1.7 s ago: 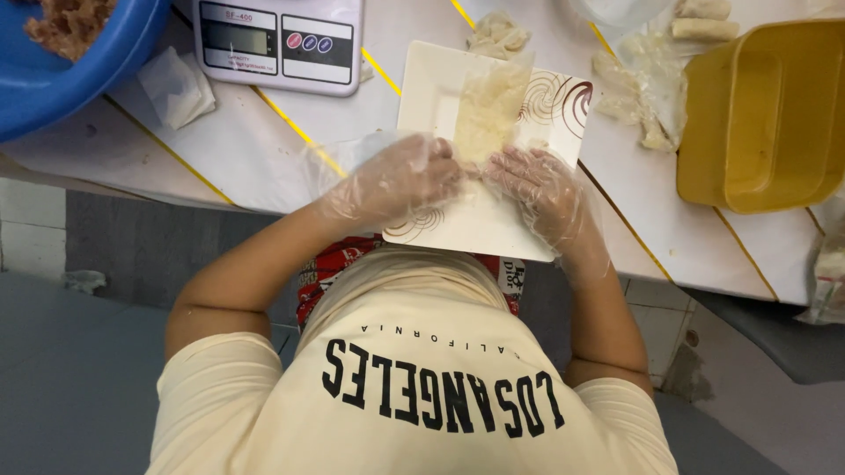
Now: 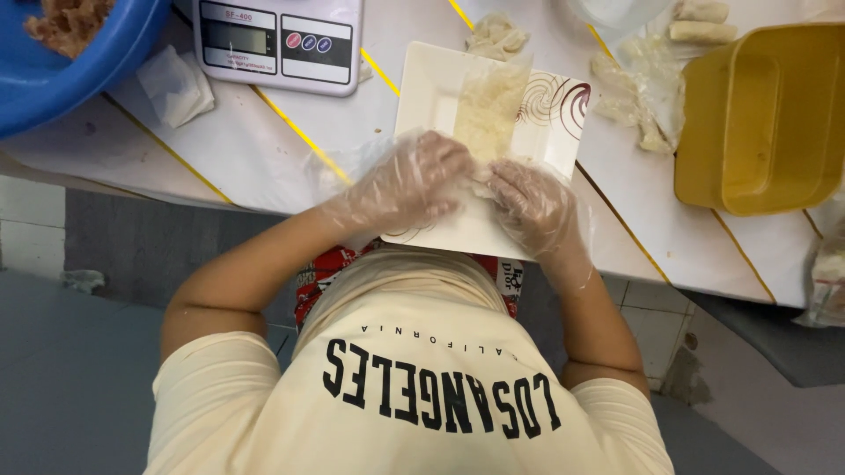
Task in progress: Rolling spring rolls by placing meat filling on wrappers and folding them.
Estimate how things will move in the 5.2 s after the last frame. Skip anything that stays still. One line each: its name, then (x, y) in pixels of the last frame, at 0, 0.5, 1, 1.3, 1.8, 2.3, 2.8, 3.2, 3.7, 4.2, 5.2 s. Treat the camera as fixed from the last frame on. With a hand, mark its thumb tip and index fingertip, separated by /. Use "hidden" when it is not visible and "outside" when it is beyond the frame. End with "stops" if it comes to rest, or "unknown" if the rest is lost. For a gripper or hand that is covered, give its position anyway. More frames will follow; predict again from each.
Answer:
left hand: (460, 191)/(463, 171) (458, 167)/(455, 168) (462, 178)/(457, 177) (472, 164)/(470, 162) (475, 148)/(478, 141) (463, 171)/(468, 174) (456, 157)/(457, 165) (458, 165)/(458, 172) (463, 166)/(458, 174) (457, 168)/(450, 171) (466, 144)/(460, 149)
right hand: (494, 188)/(489, 182) (507, 200)/(508, 171) (497, 187)/(500, 185) (500, 176)/(506, 179) (494, 166)/(510, 169) (510, 154)/(524, 147) (516, 178)/(523, 168) (506, 178)/(511, 164) (516, 184)/(515, 188) (497, 180)/(501, 179) (493, 158)/(492, 152)

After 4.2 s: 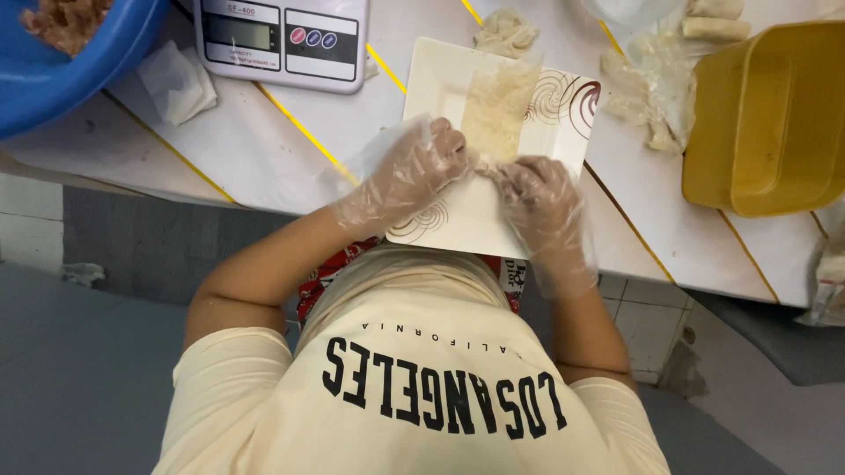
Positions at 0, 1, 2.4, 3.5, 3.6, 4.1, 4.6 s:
thin pale spring roll wrapper with meat filling: (496, 120) (497, 108) (491, 128) (493, 147) (494, 150) (496, 145) (499, 152)
left hand: (462, 165)/(455, 168) (472, 140)/(465, 146) (463, 158)/(463, 163) (471, 159)/(464, 161) (475, 163)/(470, 165) (468, 152)/(470, 155) (473, 155)/(476, 153)
right hand: (503, 177)/(507, 176) (500, 155)/(499, 150) (498, 169)/(500, 162) (499, 180)/(502, 170) (498, 186)/(500, 171) (499, 168)/(502, 158) (505, 167)/(509, 167)

